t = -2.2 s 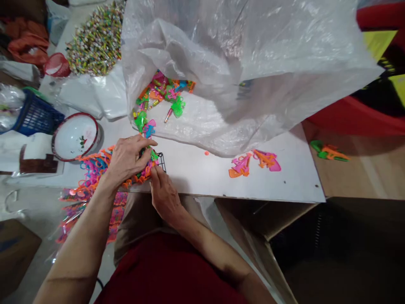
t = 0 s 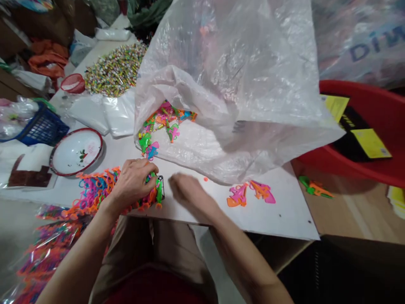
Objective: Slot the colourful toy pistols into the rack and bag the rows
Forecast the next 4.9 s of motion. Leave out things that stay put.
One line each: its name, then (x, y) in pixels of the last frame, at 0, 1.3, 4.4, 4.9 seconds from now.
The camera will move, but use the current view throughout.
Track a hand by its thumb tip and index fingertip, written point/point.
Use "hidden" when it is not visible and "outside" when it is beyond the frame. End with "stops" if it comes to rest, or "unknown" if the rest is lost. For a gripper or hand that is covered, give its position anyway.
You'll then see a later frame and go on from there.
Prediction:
pink toy pistol: (174, 133) (157, 185) hidden hidden
left hand: (154, 174)/(155, 174) (152, 180)/(162, 165) unknown
right hand: (172, 182)/(167, 180) (158, 182)/(156, 181) unknown

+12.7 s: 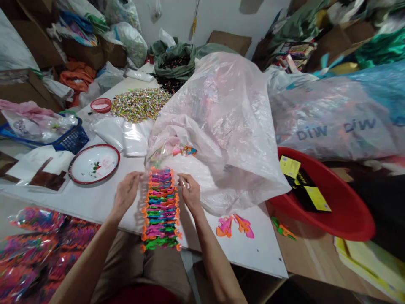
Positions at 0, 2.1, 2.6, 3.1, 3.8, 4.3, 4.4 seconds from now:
black rack filled with colourful toy pistols: (161, 209) (157, 232) (160, 255) (156, 258) (159, 262) (157, 263) (158, 257)
clear plastic packing bag: (162, 162) (159, 171) (165, 187) (157, 200) (160, 205) (161, 201) (161, 198)
right hand: (180, 179)/(175, 176) (173, 191)/(170, 187) (180, 205)/(177, 205) (175, 237)/(174, 231) (181, 226)/(176, 223) (174, 219)/(177, 212) (177, 218)/(178, 211)

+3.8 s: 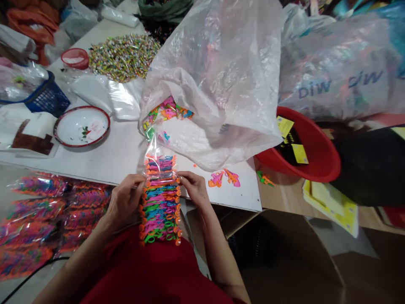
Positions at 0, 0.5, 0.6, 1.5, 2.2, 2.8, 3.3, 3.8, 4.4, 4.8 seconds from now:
black rack filled with colourful toy pistols: (161, 201) (160, 202) (160, 199) (159, 200) (155, 199) (23, 187) (111, 160) (113, 152) (109, 161) (98, 169)
clear plastic packing bag: (158, 160) (159, 157) (159, 155) (160, 174) (153, 193) (97, 133) (115, 168) (119, 161) (113, 174) (116, 169)
left hand: (142, 185)/(145, 183) (153, 171)/(146, 165) (152, 171)/(147, 165) (144, 183)/(145, 186) (129, 222)/(127, 228) (19, 31)/(1, 30) (83, 189)/(87, 186) (116, 176)/(106, 161) (96, 212)/(98, 191) (133, 190)/(141, 196)
right hand: (179, 177)/(174, 175) (173, 172)/(175, 166) (175, 170)/(176, 165) (175, 201)/(176, 202) (175, 226)/(184, 230) (133, 19)/(166, 67) (150, 185)/(150, 184) (123, 172)/(129, 149) (135, 211)/(130, 184) (125, 189)/(111, 185)

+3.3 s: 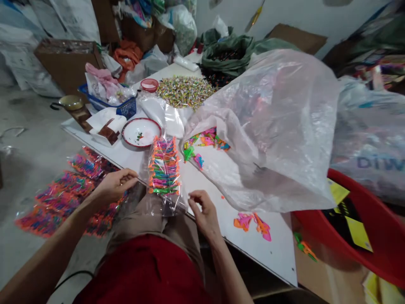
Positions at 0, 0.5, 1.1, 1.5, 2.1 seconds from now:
black rack filled with colourful toy pistols: (165, 165) (166, 160) (165, 166) (160, 168) (91, 225)
clear plastic packing bag: (165, 173) (166, 168) (164, 178) (162, 174) (77, 199)
left hand: (137, 180)/(138, 179) (159, 180)/(155, 165) (138, 204)/(141, 187) (166, 197)/(170, 207) (1, 238)/outside
right hand: (189, 199)/(188, 198) (168, 179)/(177, 161) (170, 217)/(176, 191) (167, 194)/(159, 186) (63, 127)/(73, 128)

